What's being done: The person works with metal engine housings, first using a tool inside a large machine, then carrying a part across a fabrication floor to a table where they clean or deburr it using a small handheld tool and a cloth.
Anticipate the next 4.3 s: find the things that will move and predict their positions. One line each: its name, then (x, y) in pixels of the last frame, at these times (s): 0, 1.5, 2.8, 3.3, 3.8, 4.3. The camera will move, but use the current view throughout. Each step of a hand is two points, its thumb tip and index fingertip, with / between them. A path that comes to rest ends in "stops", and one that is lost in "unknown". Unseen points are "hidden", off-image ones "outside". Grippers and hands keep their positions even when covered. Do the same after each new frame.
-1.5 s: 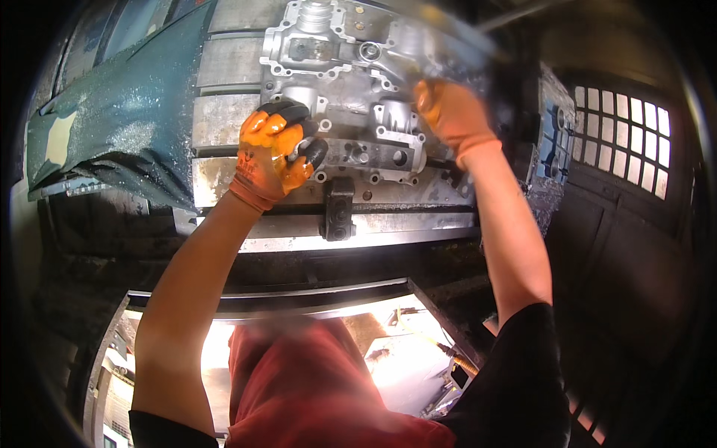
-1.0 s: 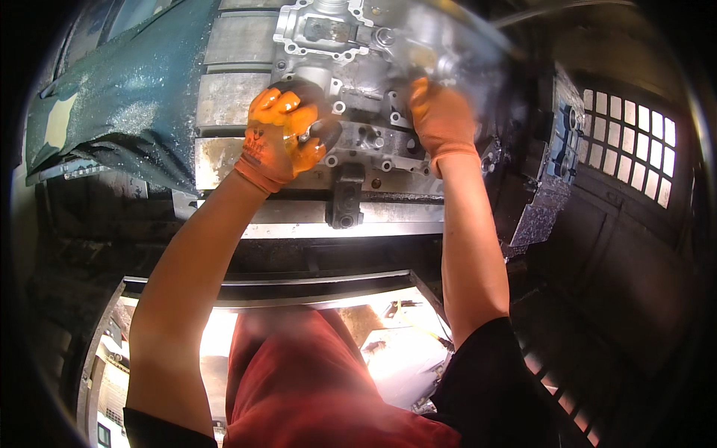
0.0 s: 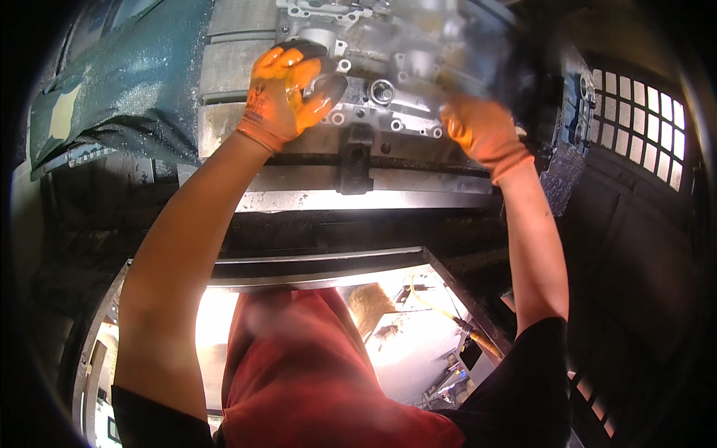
steel ring wrench: (417, 104) (411, 25) (423, 68) (385, 170) (450, 325) hidden
left hand: (324, 83)/(328, 76) (323, 97)/(324, 76) (314, 61)/(313, 20) (255, 35)/(251, 12) (238, 271)/(224, 244) (259, 348)/(237, 327)
right hand: (440, 114)/(452, 117) (431, 43)/(433, 47) (429, 97)/(447, 77) (384, 219)/(380, 214) (446, 325)/(446, 321) (473, 315)/(472, 308)

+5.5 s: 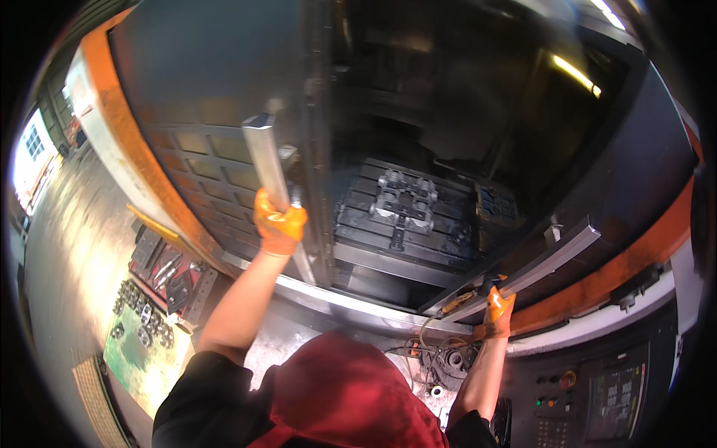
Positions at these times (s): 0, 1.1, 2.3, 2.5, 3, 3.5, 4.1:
sliding machine door with grid window and square handle: (224, 151) (245, 168) hidden hidden hidden hidden hidden
sliding machine door with grid window and square handle: (588, 202) (438, 219) hidden hidden hidden hidden hidden
left hand: (292, 203)/(283, 202) (342, 312)/(335, 285) outside/(424, 440) (419, 445)/(426, 432) (420, 440)/(420, 438) outside outside
right hand: (490, 282)/(494, 279) (365, 316)/(381, 297) outside outside outside outside outside

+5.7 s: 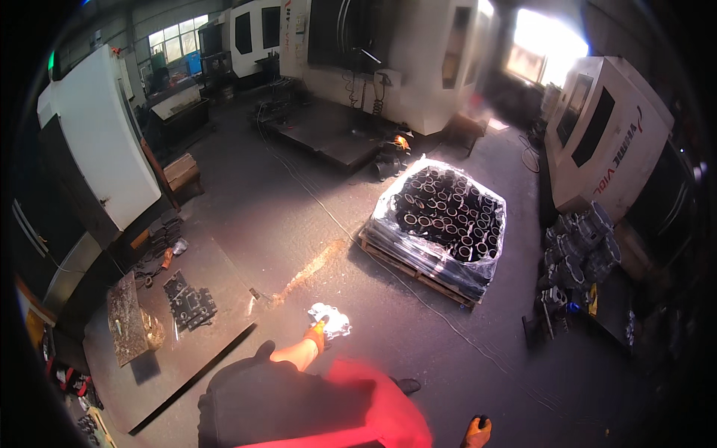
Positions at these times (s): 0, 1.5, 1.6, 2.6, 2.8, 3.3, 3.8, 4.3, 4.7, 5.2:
cast aluminium engine housing: (329, 320) (613, 315) (617, 311) (652, 259) (659, 245) (658, 235) (645, 221) (639, 218) (634, 229) (639, 242)
dark sliding machine door with curved chrome handle: hidden (651, 231) (651, 231) (651, 231) (651, 231) (651, 231) (684, 210) (683, 214) (686, 222) (685, 209)
dark sliding machine door with curved chrome handle: hidden (644, 198) (644, 198) (644, 198) (644, 198) (644, 198) (644, 198) (644, 198) (644, 198) (646, 180)
left hand: (333, 319)/(332, 325) (613, 315)/(610, 318) (617, 310)/(613, 313) (652, 255)/(651, 258) (660, 242)/(658, 244) (659, 233)/(657, 235) (646, 218)/(643, 221) (639, 213)/(638, 216) (635, 227)/(633, 231) (641, 240)/(638, 244)
right hand: (478, 428)/(482, 427) (598, 425)/(593, 430) (600, 422)/(595, 426) (661, 306)/(660, 313) (665, 296)/(665, 302) (674, 244)/(677, 245) (674, 219)/(676, 221) (677, 223)/(678, 226) (682, 233)/(683, 235) (664, 209)/(664, 205)

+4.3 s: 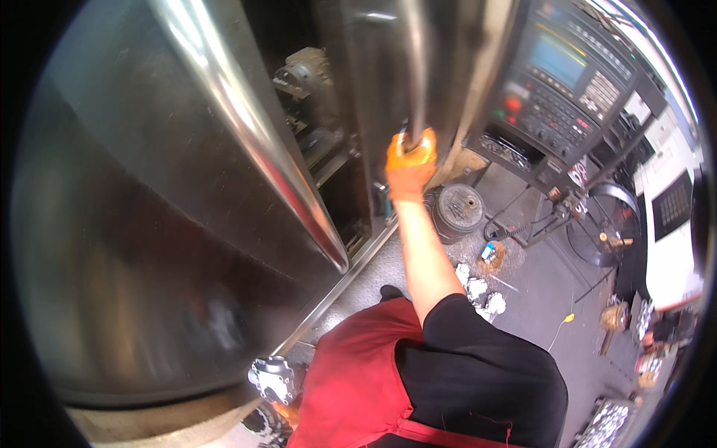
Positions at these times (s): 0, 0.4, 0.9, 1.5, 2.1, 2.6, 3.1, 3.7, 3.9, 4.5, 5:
cast aluminium engine housing: (272, 380) (294, 382) (335, 421) (314, 415) (291, 388) (284, 390) (226, 342) (222, 319) (248, 311) (262, 294) (277, 279)
dark sliding machine door with curved chrome handle: (414, 84) (446, 47) (398, 35) (398, 35) (398, 35) (398, 35) (398, 35) (459, 58) (439, 48) (363, 52) (363, 38)
dark sliding machine door with curved chrome handle: (168, 218) (168, 218) (142, 230) (80, 314) (78, 351) (86, 278) (118, 188) (125, 211) stops
left hand: (255, 368)/(262, 356) (292, 389)/(297, 380) (337, 428)/(341, 419) (316, 420)/(318, 409) (296, 397)/(299, 391) (289, 401)/(290, 391) (227, 378)/(227, 349) (227, 345)/(231, 317) (246, 345)/(240, 305) (253, 318)/(253, 292) (275, 275)/(271, 272)
right hand: (403, 132)/(417, 137) (452, 93)/(460, 94) (280, 258)/(260, 231) (192, 347)/(180, 328) (173, 379)/(166, 370) (213, 337)/(210, 329) (267, 275)/(265, 259) (451, 80)/(453, 83) (440, 92)/(441, 95) (335, 197)/(332, 197) (337, 203)/(333, 199)

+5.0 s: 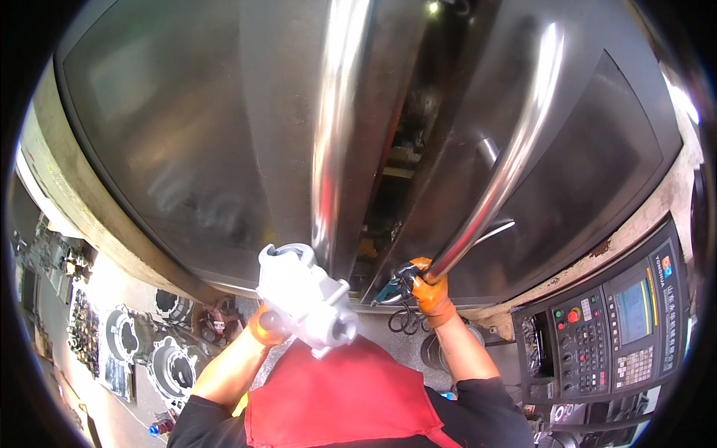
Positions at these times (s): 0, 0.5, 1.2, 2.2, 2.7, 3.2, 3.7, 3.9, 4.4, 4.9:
cast aluminium engine housing: (305, 298) (240, 334) (267, 369) (270, 376) stops
dark sliding machine door with curved chrome handle: (538, 162) (504, 198) hidden (574, 186) (506, 217) (386, 239) (386, 239) (386, 239) hidden hidden
dark sliding machine door with curved chrome handle: (230, 134) (230, 134) (230, 134) (230, 174) (304, 158) (283, 263) (267, 265) (299, 317) hidden hidden
left hand: (306, 294)/(304, 287) (243, 338)/(252, 326) (268, 369)/(266, 372) (339, 285)/(343, 240) (379, 283)/(389, 251) (336, 236)/(330, 230) (299, 219)/(294, 209) (332, 347)/(329, 334) outside outside
right hand: (401, 273)/(400, 266) (446, 258)/(440, 251) (418, 189)/(417, 192) (424, 268)/(425, 263) (402, 268)/(403, 264) (372, 404)/(380, 397) outside outside outside outside/(436, 446)

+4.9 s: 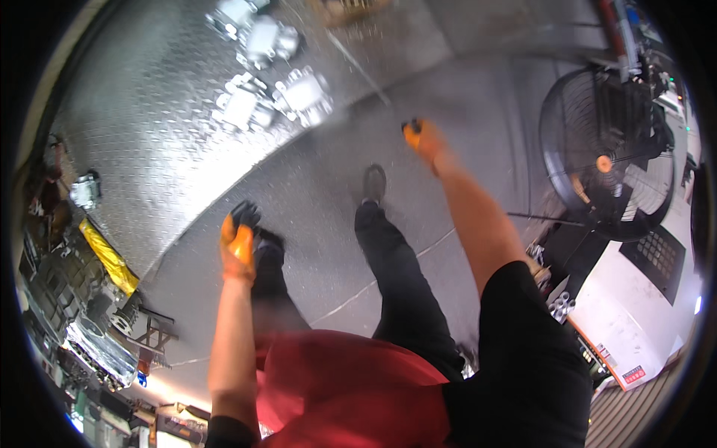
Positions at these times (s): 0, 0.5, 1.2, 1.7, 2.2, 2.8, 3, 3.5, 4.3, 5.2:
thin metal wire strips: (360, 68) (384, 88) (365, 93) (347, 87) (364, 85) (380, 67) (373, 72) (392, 73) (345, 102) (347, 114)
cast aluminium engine housing: (304, 96) (304, 96) (304, 96) (304, 96) (329, 107) (330, 102) (331, 102) (327, 114) stops
left hand: (252, 216)/(250, 203) (367, 155)/(370, 144) (366, 130)/(374, 123) (294, 127)/(287, 116) (325, 133)/(317, 125) (308, 122)/(297, 95) (315, 124)/(292, 100) (303, 126)/(295, 114) (329, 139)/(321, 131) (336, 140)/(337, 129)
right hand: (408, 130)/(418, 124) (404, 113)/(400, 108) (391, 134)/(386, 130) (356, 83)/(349, 74) (364, 98)/(355, 96) (375, 87)/(371, 77) (371, 82)/(368, 74) (374, 99)/(370, 83) (349, 125)/(352, 112) (352, 129)/(352, 119)

